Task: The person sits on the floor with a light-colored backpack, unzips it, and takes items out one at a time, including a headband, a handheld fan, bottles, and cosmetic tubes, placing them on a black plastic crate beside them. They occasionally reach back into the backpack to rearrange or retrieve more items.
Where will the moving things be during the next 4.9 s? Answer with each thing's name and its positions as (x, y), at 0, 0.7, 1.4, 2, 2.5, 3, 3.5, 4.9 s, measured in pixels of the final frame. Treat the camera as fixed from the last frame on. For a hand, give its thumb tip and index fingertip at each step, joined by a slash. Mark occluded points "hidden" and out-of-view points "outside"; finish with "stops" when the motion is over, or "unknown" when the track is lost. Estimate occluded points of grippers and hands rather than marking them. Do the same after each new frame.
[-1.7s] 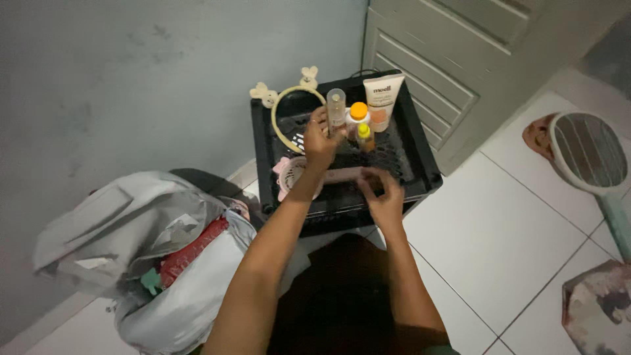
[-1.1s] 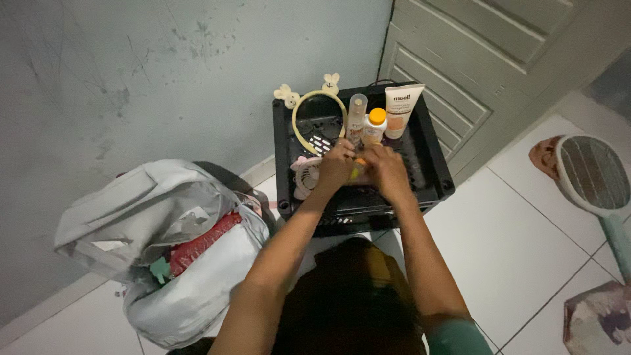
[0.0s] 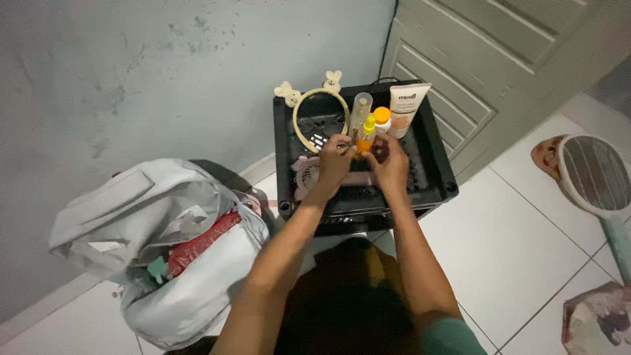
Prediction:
clear plastic hair clip: hidden hidden hidden (207, 232) (212, 214) (256, 176) (312, 126) (319, 124)
left hand: (356, 147)/(350, 139) (212, 235)/(208, 230) (189, 257)/(183, 249) (184, 250)/(187, 247) (188, 232)/(185, 219) (251, 196)/(250, 183) (302, 158)/(299, 147) (216, 262)/(208, 257)
right hand: (365, 154)/(379, 136) (226, 230)/(227, 224) (198, 234)/(201, 228) (205, 229)/(209, 221) (217, 219)/(215, 207) (254, 179)/(250, 166) (315, 111)/(316, 109) (217, 183)/(217, 179)

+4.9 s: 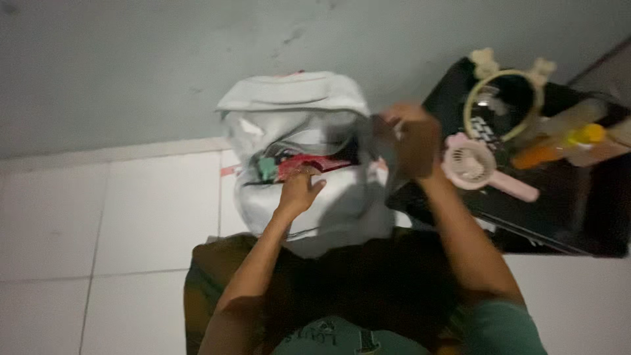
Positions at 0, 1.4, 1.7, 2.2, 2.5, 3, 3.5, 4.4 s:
cream handheld fan: hidden hidden hidden (288, 197) (282, 197) (288, 207) (288, 214) (302, 157)
light grey backpack: (304, 158) (291, 170) (290, 169) (290, 169) (290, 169) (288, 179) (296, 164) (293, 157)
left hand: (324, 187)/(317, 178) (291, 207)/(291, 201) (274, 198)/(273, 195) (283, 200)/(274, 194) (276, 207)/(271, 188) (287, 183)/(277, 165) (304, 136)/(290, 106) (303, 231)/(304, 203)
right hand: (385, 119)/(386, 115) (296, 187)/(298, 184) (293, 192)/(298, 190) (290, 200)/(295, 192) (287, 206)/(288, 196) (288, 210)/(288, 197) (287, 218)/(285, 202) (298, 165)/(303, 140)

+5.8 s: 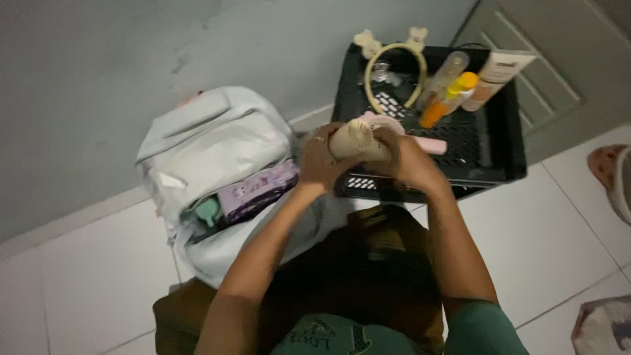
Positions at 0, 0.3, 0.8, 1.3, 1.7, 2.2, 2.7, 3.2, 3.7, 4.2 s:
cream handheld fan: (358, 142) (385, 103) (382, 105) (382, 100) (387, 109) stops
mint green bottle: (207, 211) (207, 211) (207, 211) (207, 211) (207, 211) (207, 211) (211, 219) (209, 221) (202, 233) (198, 205)
light grey backpack: (229, 182) (229, 182) (229, 182) (229, 182) (229, 182) (236, 188) (235, 187) (234, 188) (235, 192) (221, 192)
left hand: (363, 158)/(344, 127) (388, 116)/(374, 82) (386, 116)/(372, 87) (375, 120)/(359, 92) (298, 151)/(294, 150) (201, 230)/(205, 220) (197, 232)/(201, 214) (197, 227)/(196, 218) (195, 233)/(198, 220) (223, 230)/(195, 205)
right hand: (369, 168)/(368, 136) (403, 123)/(403, 97) (393, 121)/(394, 99) (390, 109)/(400, 88) (316, 131)/(316, 122) (234, 216)/(230, 213) (221, 229)/(212, 209) (215, 231)/(208, 208) (218, 251)/(199, 219) (184, 206)/(200, 175)

